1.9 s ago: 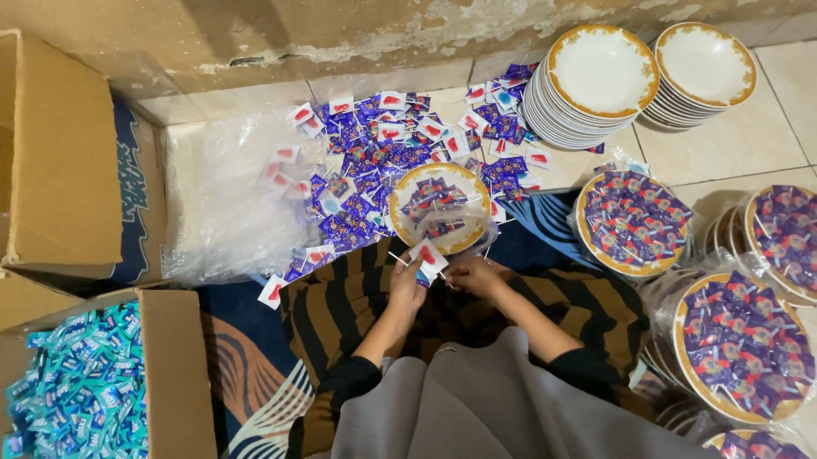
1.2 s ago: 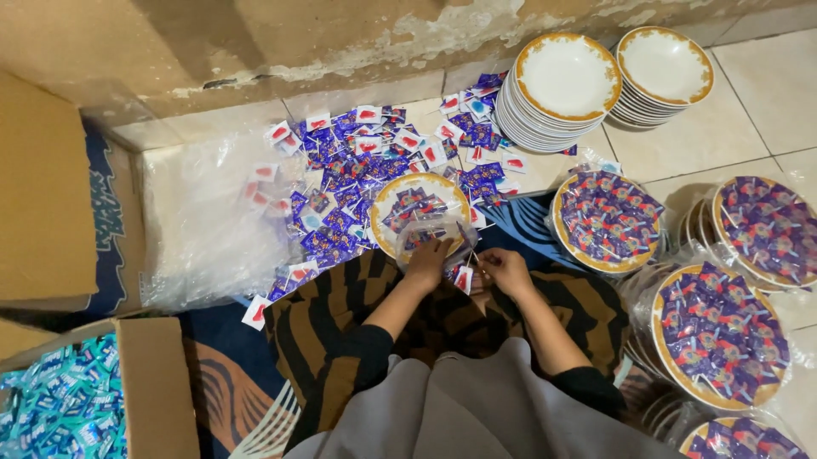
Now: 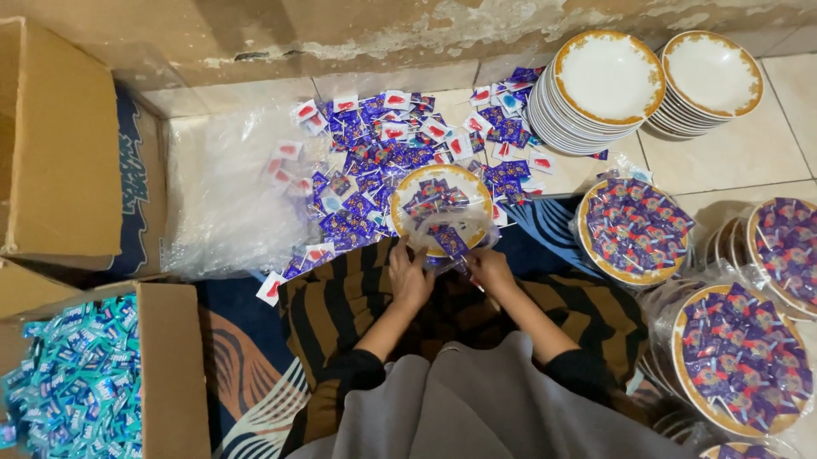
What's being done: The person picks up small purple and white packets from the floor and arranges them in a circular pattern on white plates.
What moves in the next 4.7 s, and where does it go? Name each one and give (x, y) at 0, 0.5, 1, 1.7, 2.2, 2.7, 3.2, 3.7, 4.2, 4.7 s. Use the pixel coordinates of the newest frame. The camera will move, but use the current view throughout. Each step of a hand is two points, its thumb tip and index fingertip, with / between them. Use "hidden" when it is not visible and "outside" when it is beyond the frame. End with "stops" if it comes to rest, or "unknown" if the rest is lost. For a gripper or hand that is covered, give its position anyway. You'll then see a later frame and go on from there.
small bunch of purple and white lollipop packets: hidden hidden hidden (352, 203) (412, 219) (440, 241) (424, 258) (425, 276) stops
left hand: (433, 272)/(426, 250) (431, 279)/(420, 251) (387, 241)/(385, 229) (364, 216)/(367, 214) (387, 224)/(383, 217) (451, 264)/(427, 234) (425, 256)/(417, 245) (424, 267)/(418, 256) (421, 278)/(417, 260) (426, 278)/(420, 264)
right hand: (471, 258)/(466, 255) (436, 232)/(426, 230) (434, 235)/(432, 231) (451, 245)/(443, 240) (434, 248)/(432, 236) (440, 261)/(441, 252) (453, 279)/(451, 272) (467, 262)/(468, 255) (439, 229)/(439, 226) (427, 228)/(431, 227)

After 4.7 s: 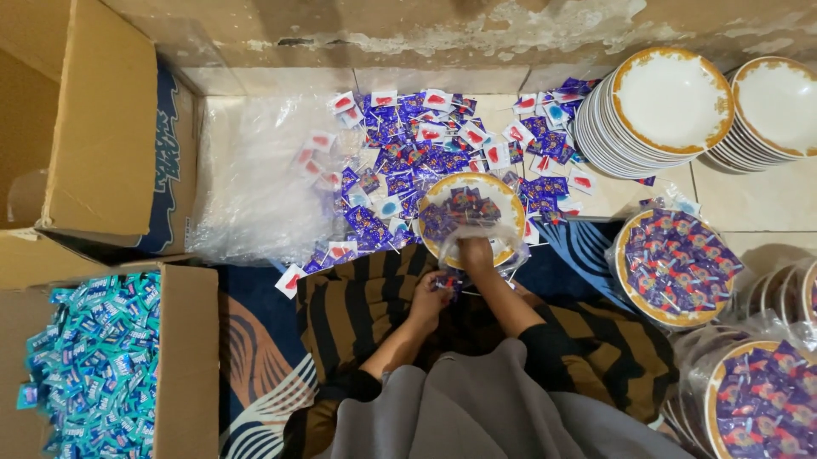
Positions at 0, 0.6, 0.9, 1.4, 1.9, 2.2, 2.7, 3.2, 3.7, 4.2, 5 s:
small bunch of purple and white lollipop packets: (447, 283) (464, 280) (479, 245) hidden hidden hidden hidden hidden hidden hidden hidden
small bunch of white and red lollipop packets: hidden hidden hidden hidden (366, 212) (366, 223) (436, 234) (459, 252) (436, 259) stops
left hand: (449, 288)/(445, 273) (462, 279)/(454, 266) (428, 266)/(423, 252) (373, 240)/(363, 226) (381, 230)/(376, 212) (365, 230)/(360, 215) (431, 249)/(422, 238) (453, 259)/(445, 253) (437, 259)/(427, 257) (433, 266)/(424, 263) (436, 266)/(428, 262)
right hand: (456, 237)/(460, 237) (485, 283)/(482, 279) (494, 256)/(495, 251) (480, 236)/(485, 238) (480, 260)/(478, 251) (471, 268)/(468, 258) (447, 271)/(444, 263) (455, 289)/(456, 283) (488, 280)/(489, 274) (483, 243)/(482, 244) (452, 219)/(455, 226)

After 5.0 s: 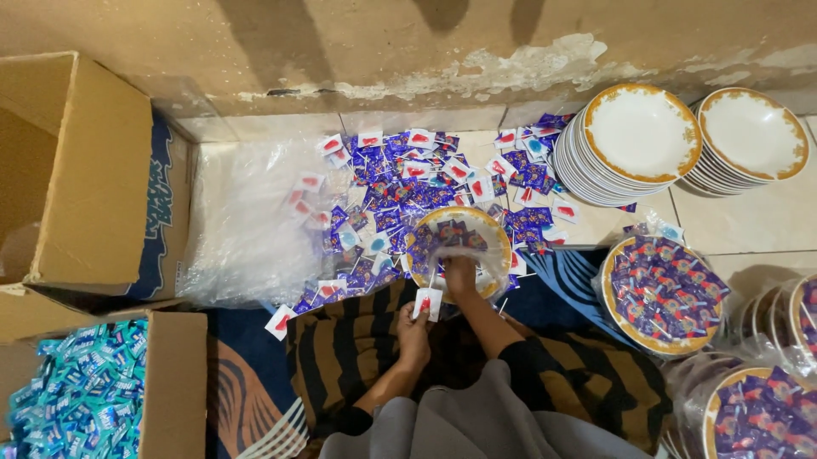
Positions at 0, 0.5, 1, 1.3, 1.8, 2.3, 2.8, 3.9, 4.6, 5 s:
small bunch of white and red lollipop packets: (428, 303) (456, 308) (460, 269) hidden hidden hidden hidden hidden hidden hidden
handful of purple lollipop packets: hidden hidden hidden hidden hidden hidden hidden (416, 173) (419, 181) (444, 270)
clear plastic bag: (463, 263) (464, 272) (464, 269) (462, 263) (461, 258) (462, 260) (455, 270) (441, 269) (456, 272) (461, 268)
left hand: (428, 305)/(419, 301) (446, 303)/(447, 296) (449, 290)/(443, 264) (450, 294)/(443, 272) (452, 297)/(447, 275) (445, 293)/(447, 285) (411, 259)/(411, 247) (410, 260)/(414, 247) (418, 243)/(402, 229) (433, 253)/(427, 247)
right hand: (442, 258)/(445, 264) (484, 293)/(482, 298) (472, 284)/(474, 279) (461, 259)/(464, 256) (457, 255)/(457, 255) (451, 270)/(449, 267) (457, 231)/(452, 224) (401, 197)/(415, 182) (441, 181)/(446, 183) (447, 271)/(450, 263)

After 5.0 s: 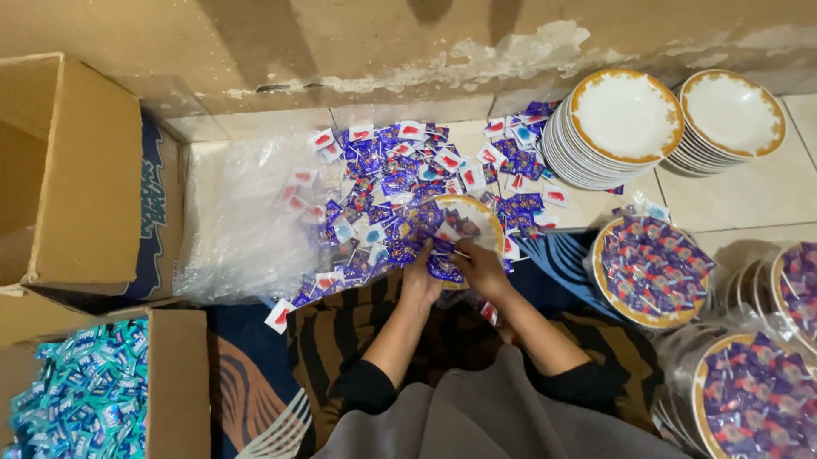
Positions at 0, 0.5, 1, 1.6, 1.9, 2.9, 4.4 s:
handful of purple lollipop packets: (444, 255) (441, 288) (431, 294) (446, 272) (440, 273) (441, 270) (440, 284)
left hand: (432, 239)/(426, 233) (449, 278)/(439, 269) (443, 281)/(432, 265) (447, 258)/(449, 254) (445, 261)/(448, 260) (450, 261)/(448, 257) (457, 271)/(452, 261)
right hand: (447, 256)/(449, 247) (485, 298)/(483, 294) (470, 276)/(469, 274) (464, 264)/(468, 259) (452, 244)/(463, 236) (469, 290)/(469, 284) (462, 250)/(464, 248)

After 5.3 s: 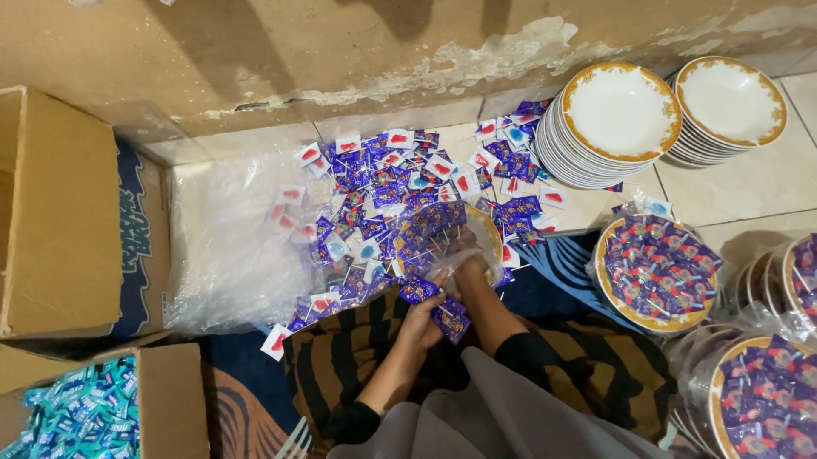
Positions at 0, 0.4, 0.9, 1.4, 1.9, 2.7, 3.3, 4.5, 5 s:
handful of purple lollipop packets: (435, 303) (437, 304) (438, 306) (455, 313) (432, 291) (439, 291) (431, 303) (428, 291) (417, 292)
clear plastic bag: (456, 255) (458, 258) (458, 275) (455, 274) (455, 272) (461, 261) (461, 265) (454, 266) (454, 266)
left hand: (450, 294)/(449, 273) (451, 287)/(448, 278) (446, 292)/(437, 279) (472, 322)/(461, 303) (447, 295)/(434, 287) (451, 280)/(444, 266) (446, 291)/(447, 289) (443, 286)/(438, 275) (438, 299)/(440, 286)
right hand: (445, 256)/(456, 258) (466, 271)/(464, 260) (461, 318)/(467, 306) (467, 310)/(469, 295) (456, 324)/(457, 319) (464, 282)/(467, 277) (467, 268)/(466, 264) (471, 285)/(466, 288) (471, 301)/(472, 292)

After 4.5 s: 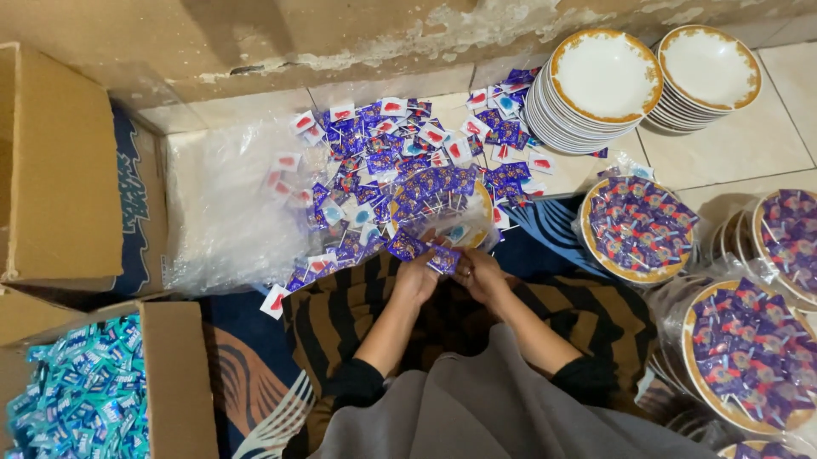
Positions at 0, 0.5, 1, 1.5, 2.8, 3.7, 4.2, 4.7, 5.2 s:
handful of purple lollipop packets: (424, 252) (413, 250) (421, 248) (418, 248) (417, 242) (419, 271) (442, 252) hidden hidden
clear plastic bag: (449, 224) (449, 224) (449, 224) (449, 224) (457, 225) (446, 235) stops
left hand: (438, 244)/(433, 235) (434, 256)/(435, 244) (438, 252)/(441, 242) (446, 251)/(444, 240) (443, 249)/(448, 240) (446, 265)/(442, 263) (435, 277)/(419, 264) (436, 279)/(422, 260) (421, 276)/(420, 263)
right hand: (465, 247)/(460, 251) (466, 260)/(466, 252) (454, 262)/(456, 260) (452, 280)/(453, 273) (453, 234)/(458, 237) (448, 292)/(448, 284) (465, 266)/(463, 262) (451, 243)/(449, 245) (458, 259)/(450, 253)

